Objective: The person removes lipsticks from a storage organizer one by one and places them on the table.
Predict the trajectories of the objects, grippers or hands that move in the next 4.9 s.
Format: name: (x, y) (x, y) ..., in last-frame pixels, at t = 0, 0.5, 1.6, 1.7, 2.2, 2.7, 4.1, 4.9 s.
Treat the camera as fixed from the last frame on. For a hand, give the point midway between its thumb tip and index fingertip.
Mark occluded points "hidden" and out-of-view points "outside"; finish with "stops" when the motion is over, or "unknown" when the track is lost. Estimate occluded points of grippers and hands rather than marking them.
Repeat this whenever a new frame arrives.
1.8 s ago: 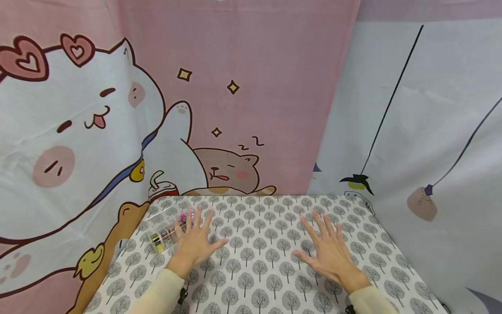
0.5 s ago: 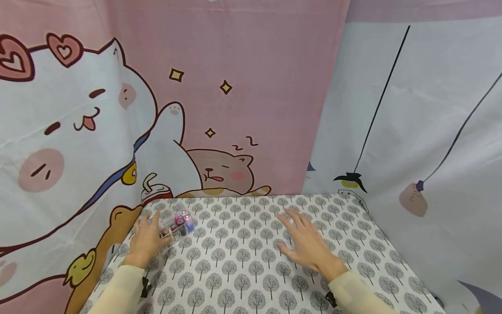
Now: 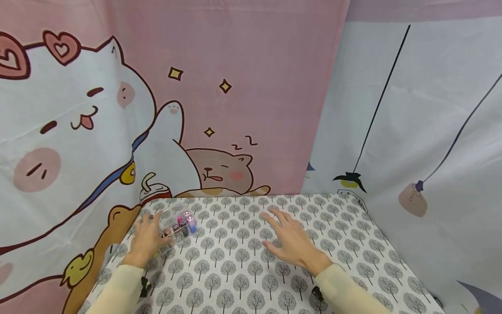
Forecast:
clear plastic lipstick organizer: (170, 226) (180, 226) (205, 231) (207, 232) (216, 236) (223, 240) (244, 252) (254, 257)
hot pink lipstick: (180, 219) (190, 222) (214, 227) (216, 228) (225, 232) (233, 236) (258, 248) (268, 253)
pink-to-blue gradient lipstick: (187, 215) (198, 219) (223, 226) (226, 227) (235, 231) (241, 235) (268, 247) (279, 252)
pink-to-blue gradient lipstick: (192, 226) (202, 228) (224, 238) (227, 239) (236, 242) (242, 243) (268, 259) (279, 265)
left hand: (171, 226) (180, 227) (205, 232) (207, 232) (216, 236) (224, 238) (239, 248) (249, 251)
right hand: (267, 228) (253, 230) (239, 231) (238, 231) (237, 233) (238, 234) (264, 245) (276, 252)

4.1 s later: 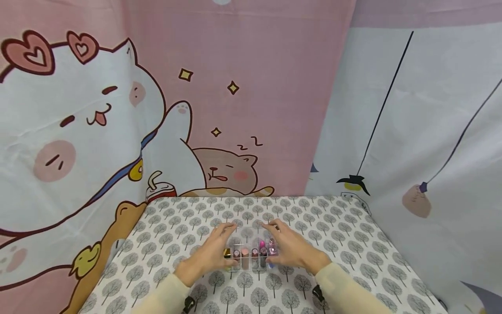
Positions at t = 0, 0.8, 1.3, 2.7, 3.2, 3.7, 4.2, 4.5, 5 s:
clear plastic lipstick organizer: (250, 247) (260, 252) stops
hot pink lipstick: (263, 244) (273, 250) (274, 250) (273, 250) (273, 250) (274, 251) (272, 250) (273, 248) (273, 244)
pink-to-blue gradient lipstick: (272, 244) (283, 249) (284, 249) hidden hidden hidden hidden hidden (284, 249)
pink-to-blue gradient lipstick: (272, 256) (283, 263) stops
left hand: (243, 245) (253, 248) stops
right hand: (268, 243) (280, 250) (282, 249) (278, 250) (278, 251) (278, 251) (277, 250) (277, 247) (278, 241)

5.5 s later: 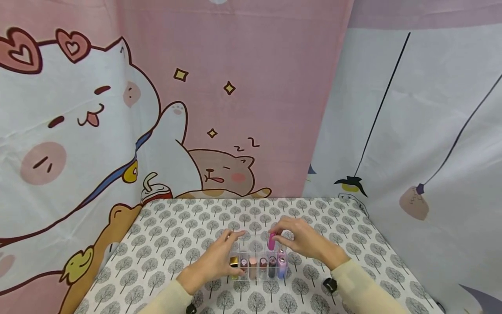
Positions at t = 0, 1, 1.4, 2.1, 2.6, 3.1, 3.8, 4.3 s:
hot pink lipstick: (271, 241) (288, 227) (293, 227) (293, 233) stops
right hand: (277, 239) (295, 222) (300, 224) (299, 230) (297, 232) (298, 232) (299, 229) (295, 231)

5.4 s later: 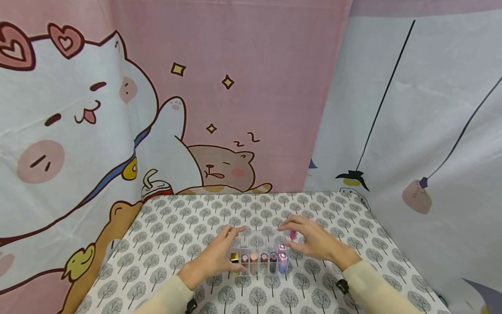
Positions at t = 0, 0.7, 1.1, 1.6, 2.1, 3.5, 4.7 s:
pink-to-blue gradient lipstick: (282, 249) (282, 249) (282, 249) (282, 248) (281, 248) (281, 244) (281, 237)
right hand: (288, 238) (286, 245) (285, 247) (284, 249) (284, 249) (285, 244) (288, 231)

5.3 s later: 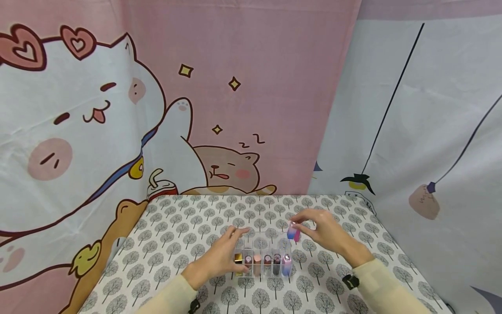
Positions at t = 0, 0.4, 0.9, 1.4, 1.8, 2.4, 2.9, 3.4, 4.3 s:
pink-to-blue gradient lipstick: (292, 231) (298, 230) (305, 229) (308, 230) (306, 233) (307, 236) (307, 237) (307, 231) (307, 231)
right hand: (299, 226) (306, 224) (312, 223) (315, 224) (313, 227) (314, 230) (313, 230) (313, 228) (308, 228)

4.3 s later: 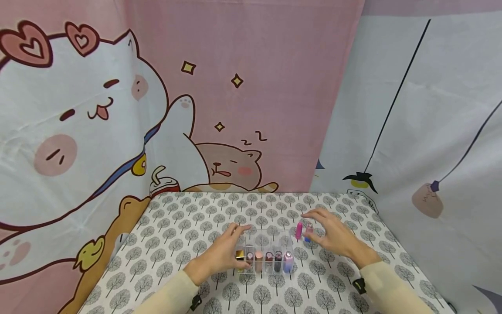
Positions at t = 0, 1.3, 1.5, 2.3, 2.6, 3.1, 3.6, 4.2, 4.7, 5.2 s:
right hand: (309, 226) (293, 252) (292, 254) (292, 259) (291, 259) (291, 259) (291, 260) (291, 257) stops

